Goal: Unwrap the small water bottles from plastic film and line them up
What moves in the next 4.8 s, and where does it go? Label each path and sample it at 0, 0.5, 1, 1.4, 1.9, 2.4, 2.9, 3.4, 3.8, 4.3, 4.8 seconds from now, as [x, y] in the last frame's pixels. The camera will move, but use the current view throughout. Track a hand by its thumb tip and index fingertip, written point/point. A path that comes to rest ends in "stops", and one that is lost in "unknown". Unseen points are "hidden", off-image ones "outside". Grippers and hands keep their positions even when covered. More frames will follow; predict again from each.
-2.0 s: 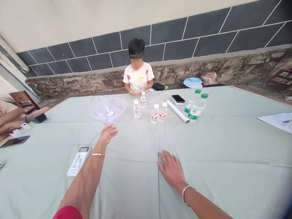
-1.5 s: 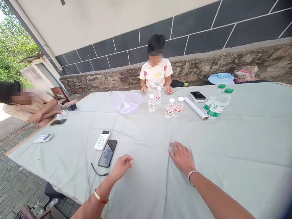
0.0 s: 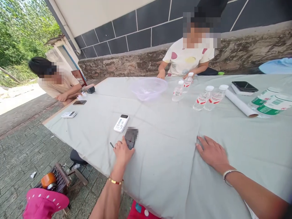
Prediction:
left hand: [132, 148]/[122, 137] [138, 150]/[126, 136] unknown

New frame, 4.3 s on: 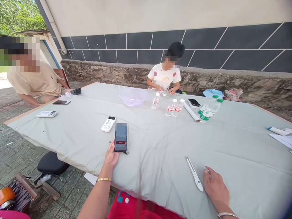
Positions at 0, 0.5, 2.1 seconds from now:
black smartphone with strap: [120, 137] [121, 138] [118, 129]
left hand: [114, 143]/[115, 138] [114, 143]/[115, 139] [109, 123]/[108, 124]

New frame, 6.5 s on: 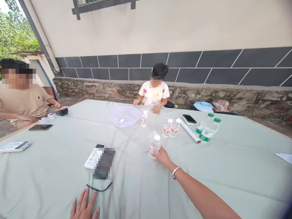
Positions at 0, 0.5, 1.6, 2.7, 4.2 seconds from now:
small red-label water bottle: [155, 147] [159, 213] [152, 217] [146, 217] outside
white utility knife: hidden outside [172, 207] outside outside
clear plastic film: [155, 150] [158, 218] outside outside outside
left hand: [96, 206]/[94, 191] [100, 201]/[101, 191] [142, 209]/[142, 198] [143, 215]/[135, 202] [118, 197]/[121, 197]
right hand: [151, 152]/[154, 146] [154, 214]/[155, 207] [174, 204]/[166, 197] outside outside

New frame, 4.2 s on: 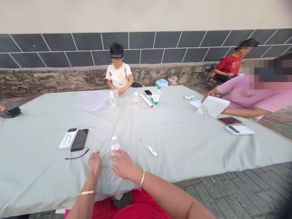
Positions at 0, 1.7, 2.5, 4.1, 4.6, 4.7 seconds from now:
small red-label water bottle: [116, 150] [140, 144] [137, 131] [137, 131] [131, 111] [131, 105]
clear plastic film: [107, 163] hidden [111, 152] [107, 153] [115, 154] [115, 154]
right hand: [112, 167]/[109, 161] [136, 145]/[143, 134] [132, 149]/[131, 142] [133, 151]/[131, 143] [129, 119]/[132, 116] [128, 111]/[133, 108]

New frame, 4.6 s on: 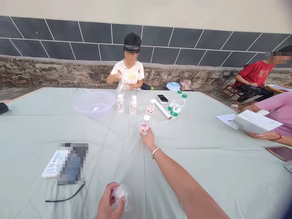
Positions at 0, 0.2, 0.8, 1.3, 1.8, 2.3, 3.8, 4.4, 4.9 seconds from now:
small red-label water bottle: [145, 125] [142, 116] [143, 110] [143, 110] [143, 110] [143, 110] hidden hidden hidden
small red-label water bottle: [133, 106] [133, 106] [133, 106] [132, 108] [132, 171] [131, 175] [124, 172] [126, 175] [135, 174]
white utility knife: [170, 181] [170, 181] [170, 181] [170, 181] [170, 181] [163, 176] [191, 195] stops
clear plastic film: [120, 195] [120, 192] [97, 108] [96, 105] stops
clear plastic film: [133, 108] [133, 108] [133, 108] [132, 109] [131, 176] [133, 183] [125, 182] [116, 168] [120, 178]
left hand: [123, 191]/[118, 184] [123, 190]/[118, 186] [100, 107]/[97, 105] [106, 126]/[106, 126] [126, 162]/[125, 162] [128, 171]/[123, 168] [124, 161]/[119, 159] [105, 161]/[108, 164] [107, 168]/[109, 170]
right hand: [140, 136]/[144, 131] [139, 122]/[144, 119] [134, 121]/[137, 116] [129, 114]/[135, 112] [130, 177]/[131, 178] [169, 183]/[168, 189] [162, 179]/[156, 167] [129, 176]/[127, 163] [142, 167]/[139, 156]

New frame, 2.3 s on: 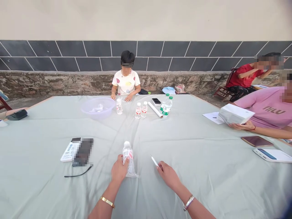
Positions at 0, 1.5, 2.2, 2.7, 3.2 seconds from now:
small red-label water bottle: [128, 158] [122, 157] [124, 157] [131, 157] [142, 145]
white utility knife: [156, 162] [166, 162] stops
clear plastic film: [130, 165] [124, 165] [116, 156] [120, 162] [118, 159]
left hand: [126, 157]/[123, 157] [123, 150]/[119, 149] [107, 151]/[110, 154] [110, 155]/[111, 157] [100, 157]/[101, 158]
right hand: [159, 166]/[158, 170] [153, 162]/[149, 155] [126, 160]/[125, 152] [136, 153]/[135, 146] [141, 151]/[142, 143]

